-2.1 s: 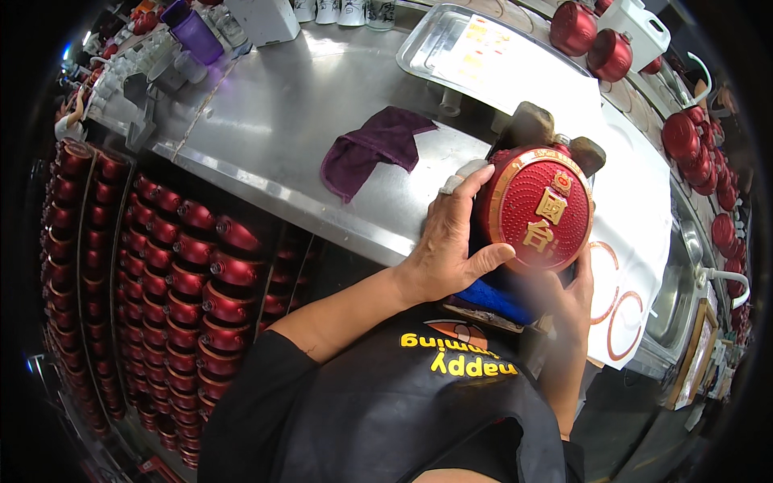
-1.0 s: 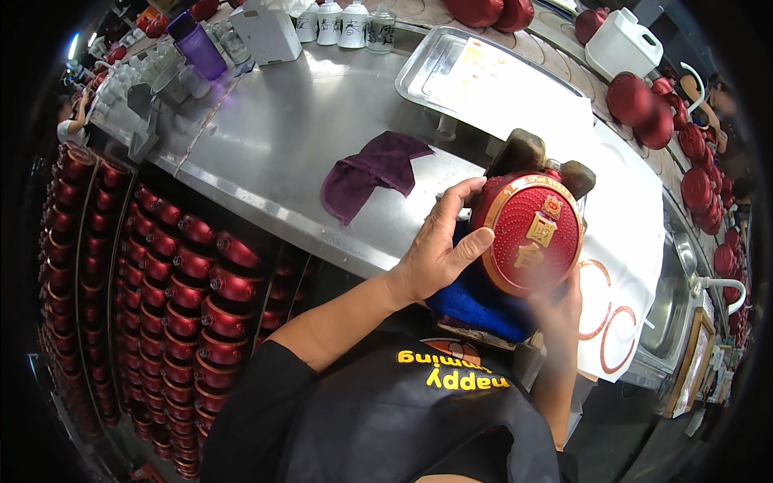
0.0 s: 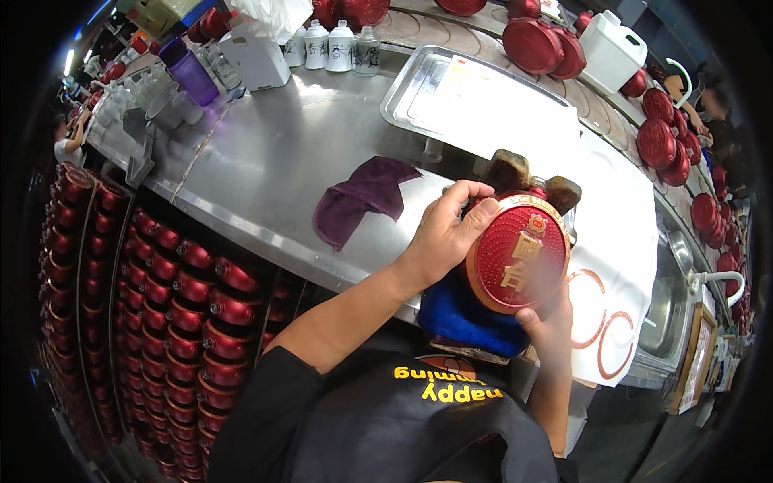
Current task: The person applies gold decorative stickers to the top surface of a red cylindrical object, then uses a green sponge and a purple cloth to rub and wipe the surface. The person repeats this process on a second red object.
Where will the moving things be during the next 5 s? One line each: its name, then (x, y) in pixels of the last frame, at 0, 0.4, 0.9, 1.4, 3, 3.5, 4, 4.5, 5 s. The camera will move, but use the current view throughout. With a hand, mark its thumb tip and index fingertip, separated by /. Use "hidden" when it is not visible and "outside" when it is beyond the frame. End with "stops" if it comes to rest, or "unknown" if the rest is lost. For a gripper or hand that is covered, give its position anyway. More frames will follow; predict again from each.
left hand: (490, 205)/(489, 195) (488, 202)/(491, 194) (476, 242)/(472, 194) (470, 252)/(470, 205) (494, 294)/(461, 207) (483, 290)/(465, 208) (473, 286)/(463, 210) stops

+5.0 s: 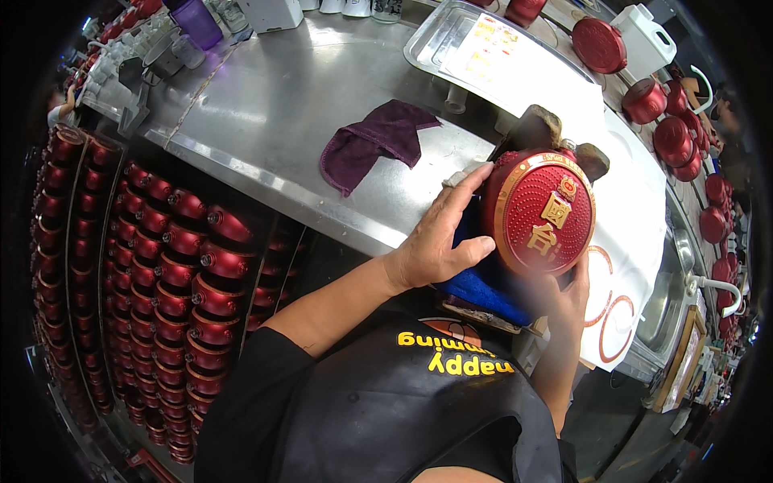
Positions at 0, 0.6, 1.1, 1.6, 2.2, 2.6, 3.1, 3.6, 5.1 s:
left hand: (491, 247)/(486, 166) (501, 248)/(487, 165) (489, 240)/(487, 168) (490, 237)/(487, 167) (503, 246)/(485, 165) (507, 251)/(485, 166) (512, 248)/(485, 164) (514, 253)/(485, 163) (548, 217)/(560, 171)
right hand: (538, 273)/(567, 226) (539, 273)/(566, 226) (538, 273)/(566, 226) (539, 273)/(566, 226) (539, 268)/(564, 225) (538, 272)/(565, 227) (540, 273)/(567, 226) (539, 273)/(567, 226) (602, 210)/(602, 200)

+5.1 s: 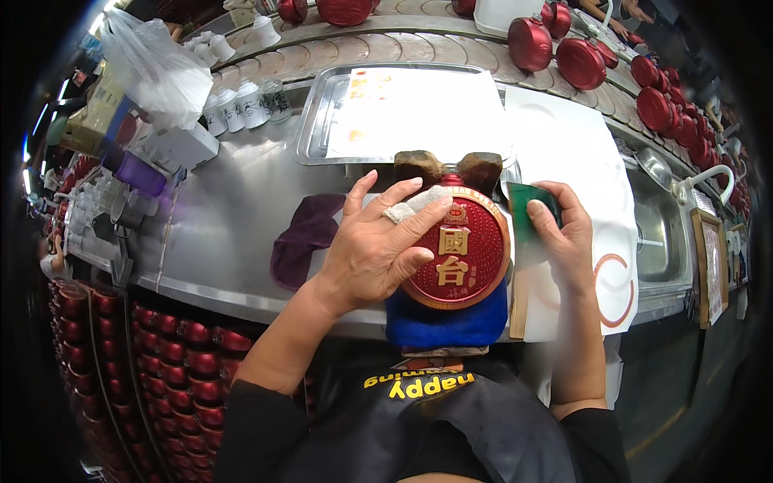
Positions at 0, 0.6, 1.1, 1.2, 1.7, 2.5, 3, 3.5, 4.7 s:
green plastic scraper: (529, 208) (507, 278) (425, 286) (413, 251) (485, 174) (529, 228) (482, 173) (392, 229) (559, 268)
purple cloth: (304, 234) (304, 234) (304, 234) (304, 234) (304, 234) (304, 234) (304, 234) (304, 234) (364, 211)
left hand: (439, 254)/(446, 200) (425, 303)/(384, 222) (440, 308)/(383, 227) (439, 308)/(386, 230) (441, 307)/(388, 233) (434, 301)/(384, 231) (447, 313)/(383, 231) (435, 301)/(381, 228) (353, 213)/(372, 188)
right hand: (523, 201)/(522, 190) (506, 269)/(511, 252) (439, 287)/(444, 280) (425, 257)/(419, 238) (478, 159)/(489, 158) (526, 225)/(530, 217) (476, 166)/(477, 154) (396, 211)/(412, 197) (566, 261)/(565, 255)

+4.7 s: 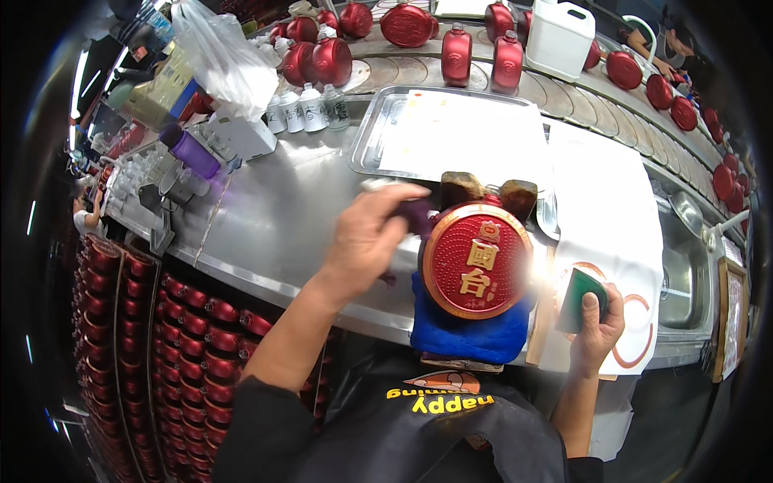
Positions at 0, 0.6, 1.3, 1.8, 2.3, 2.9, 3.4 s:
purple cloth: (408, 220) (494, 220) (470, 294) (498, 219) (481, 241) (485, 254) (479, 275)
left hand: (398, 221)/(418, 200) (484, 210)/(507, 205) (465, 338)/(499, 332) (480, 228)/(502, 216) (482, 267)/(499, 259) (492, 301)/(512, 293) (469, 325)/(492, 308)
right hand: (588, 293)/(588, 288) (547, 310)/(558, 279) (494, 318)/(539, 276) (488, 322)/(521, 281) (486, 325)/(530, 277) (486, 319)/(528, 270) (487, 319)/(531, 274)

